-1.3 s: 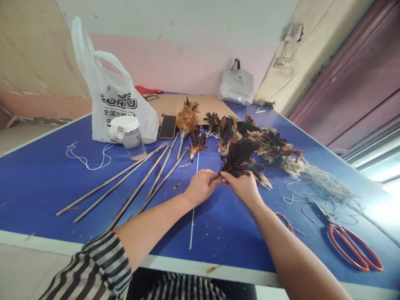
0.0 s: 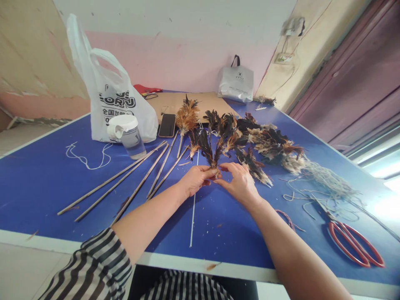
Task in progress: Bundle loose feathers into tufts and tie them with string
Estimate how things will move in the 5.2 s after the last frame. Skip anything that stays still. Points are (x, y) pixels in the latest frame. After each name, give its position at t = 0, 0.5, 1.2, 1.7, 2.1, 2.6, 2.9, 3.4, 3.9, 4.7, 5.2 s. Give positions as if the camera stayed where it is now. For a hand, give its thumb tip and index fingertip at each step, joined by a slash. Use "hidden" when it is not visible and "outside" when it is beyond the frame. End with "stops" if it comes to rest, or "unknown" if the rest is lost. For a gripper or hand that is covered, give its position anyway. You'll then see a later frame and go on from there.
dark feather tuft: (212, 152) (225, 152) (237, 155) (230, 150) (232, 152) (228, 148) (233, 152) (236, 158) (222, 143) (220, 147) (216, 143)
thin tying string: (286, 216) (286, 216) (286, 216) (286, 216) (286, 216) (296, 218) (273, 212) (251, 180) (255, 169) (227, 164) (221, 171)
pink twisted string: hidden hidden hidden hidden (287, 220) (279, 213) (262, 214) (250, 211) stops
pink twisted string: hidden hidden hidden hidden (281, 214) (286, 211) (266, 209) (252, 180) (226, 193) stops
left hand: (219, 170)/(220, 173) (221, 175)/(223, 180) (220, 176)/(222, 180) (221, 174)/(221, 178) (226, 178)/(225, 183) (224, 176)/(224, 180) (233, 183)/(235, 184) (234, 188)/(235, 192) (221, 171)/(223, 171) (218, 173)/(221, 173) (213, 167)/(215, 168)
right hand: (216, 179)/(219, 168) (218, 176)/(220, 174) (222, 171)/(221, 175) (238, 171)/(235, 168) unknown

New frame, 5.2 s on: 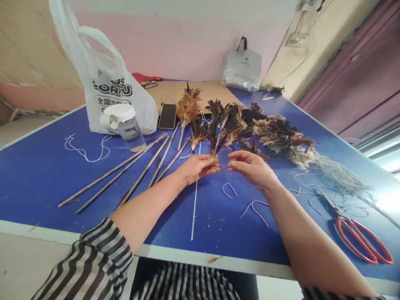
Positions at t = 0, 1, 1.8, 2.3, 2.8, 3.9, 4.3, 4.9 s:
dark feather tuft: (219, 135) (222, 137) (228, 142) (231, 145) (226, 176) (228, 174) (253, 152) (231, 145)
left hand: (215, 160)/(218, 162) (215, 162)/(217, 164) (222, 169)/(220, 171) (221, 168)/(219, 172) (220, 179)/(218, 186) (223, 180)/(225, 186) (229, 169)/(231, 172) (219, 167)/(220, 169)
right hand: (231, 163)/(230, 157) (222, 169)/(224, 172) (223, 169)/(223, 172) (224, 168)/(222, 171) (225, 170)/(223, 173) (229, 169)/(227, 171) (233, 169)/(232, 172) (224, 169)/(221, 172)

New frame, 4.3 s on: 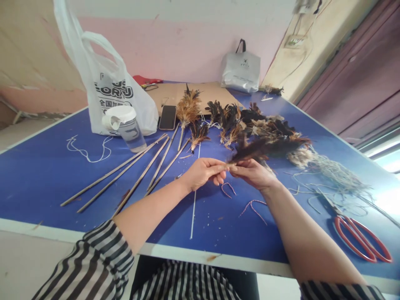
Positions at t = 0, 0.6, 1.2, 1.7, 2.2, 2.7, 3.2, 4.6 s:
dark feather tuft: (251, 152) (230, 144) (230, 145) (223, 140) (223, 142) (227, 144) (232, 150) (238, 153)
thin tying string: (227, 167) (218, 166) (216, 168) (216, 164) (216, 167) (216, 170) hidden hidden
left hand: (228, 168)/(230, 171) (218, 166)/(219, 168) (217, 169)/(218, 170) (215, 165)/(218, 164) (216, 166)/(219, 164) (218, 170)/(220, 169) (225, 173)/(224, 174) (222, 173)/(221, 167)
right hand: (231, 168)/(231, 172) (222, 169)/(220, 171) (217, 167)/(217, 170) (227, 166)/(223, 160) (224, 169)/(217, 159) (224, 170)/(218, 170) (222, 165)/(223, 165) (223, 169)/(221, 172)

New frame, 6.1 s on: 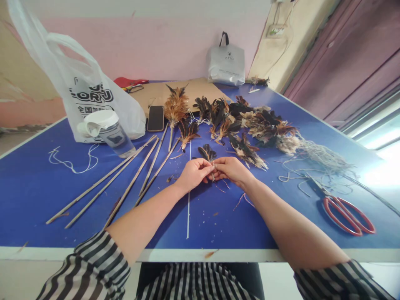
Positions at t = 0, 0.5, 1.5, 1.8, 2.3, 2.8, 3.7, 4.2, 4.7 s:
dark feather tuft: (208, 155) (200, 154) (199, 155) (200, 155) (199, 155) (204, 155) (216, 159) stops
left hand: (215, 167)/(213, 170) (212, 171)/(210, 170) (212, 172)/(211, 174) (213, 170)/(210, 172) (210, 170)/(209, 171) (211, 177)/(211, 176) (211, 172)/(211, 175) stops

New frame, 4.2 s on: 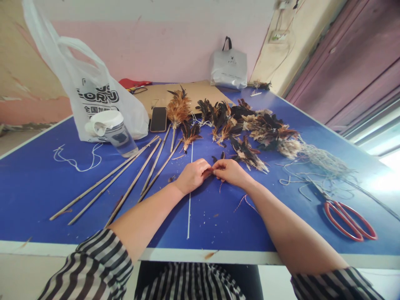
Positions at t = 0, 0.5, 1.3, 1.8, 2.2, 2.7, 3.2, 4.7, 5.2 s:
dark feather tuft: (217, 159) (217, 159) (214, 163) (213, 156) (215, 157) (217, 155) (211, 138) (204, 136) (204, 136)
small bunch of curved dark feathers: hidden hidden hidden hidden hidden hidden hidden (240, 150) (226, 146)
thin tying string: hidden hidden (206, 170) (204, 172) (202, 173) (205, 170) (201, 151) (198, 147) (198, 147)
left hand: (212, 172)/(212, 173) (211, 171)/(212, 173) (199, 168)/(200, 170) (198, 169)/(200, 171) (198, 169)/(200, 171) (205, 174)/(204, 171) (195, 156)/(194, 159) (222, 179)/(220, 183) (219, 170)/(221, 168)
right hand: (214, 174)/(212, 173) (214, 174)/(212, 174) (217, 174)/(216, 177) (208, 170)/(209, 170) (210, 173)/(209, 174) (209, 173)/(208, 172) (237, 147)/(236, 144) (245, 168)/(251, 169) (227, 162)/(233, 166)

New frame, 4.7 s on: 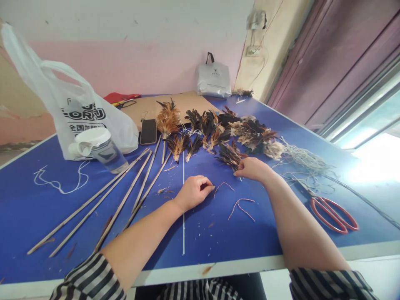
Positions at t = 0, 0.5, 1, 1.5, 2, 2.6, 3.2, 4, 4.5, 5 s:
small bunch of curved dark feathers: (229, 156) (215, 154) (209, 159) (210, 156) (208, 158) (201, 159) (200, 158) (201, 161) (193, 158) (193, 155)
single brown feather: hidden hidden hidden hidden hidden (233, 157) (229, 153) (217, 160) (201, 165) (199, 162)
left hand: (214, 187)/(212, 191) (211, 178)/(212, 176) (211, 180)/(212, 178) (214, 180)/(214, 182) (213, 179)/(212, 181) (210, 177)/(209, 180) (209, 177)/(210, 179) (209, 178)/(211, 177) (203, 174)/(205, 172) (203, 171)/(205, 172)
right hand: (235, 174)/(241, 174) (217, 170)/(223, 173) (212, 175)/(220, 178) (209, 173)/(217, 175) (206, 172)/(215, 175) (238, 159)/(238, 159) (228, 161)/(227, 159) (221, 155)/(222, 158) (208, 179)/(202, 178) (207, 177)/(203, 178)

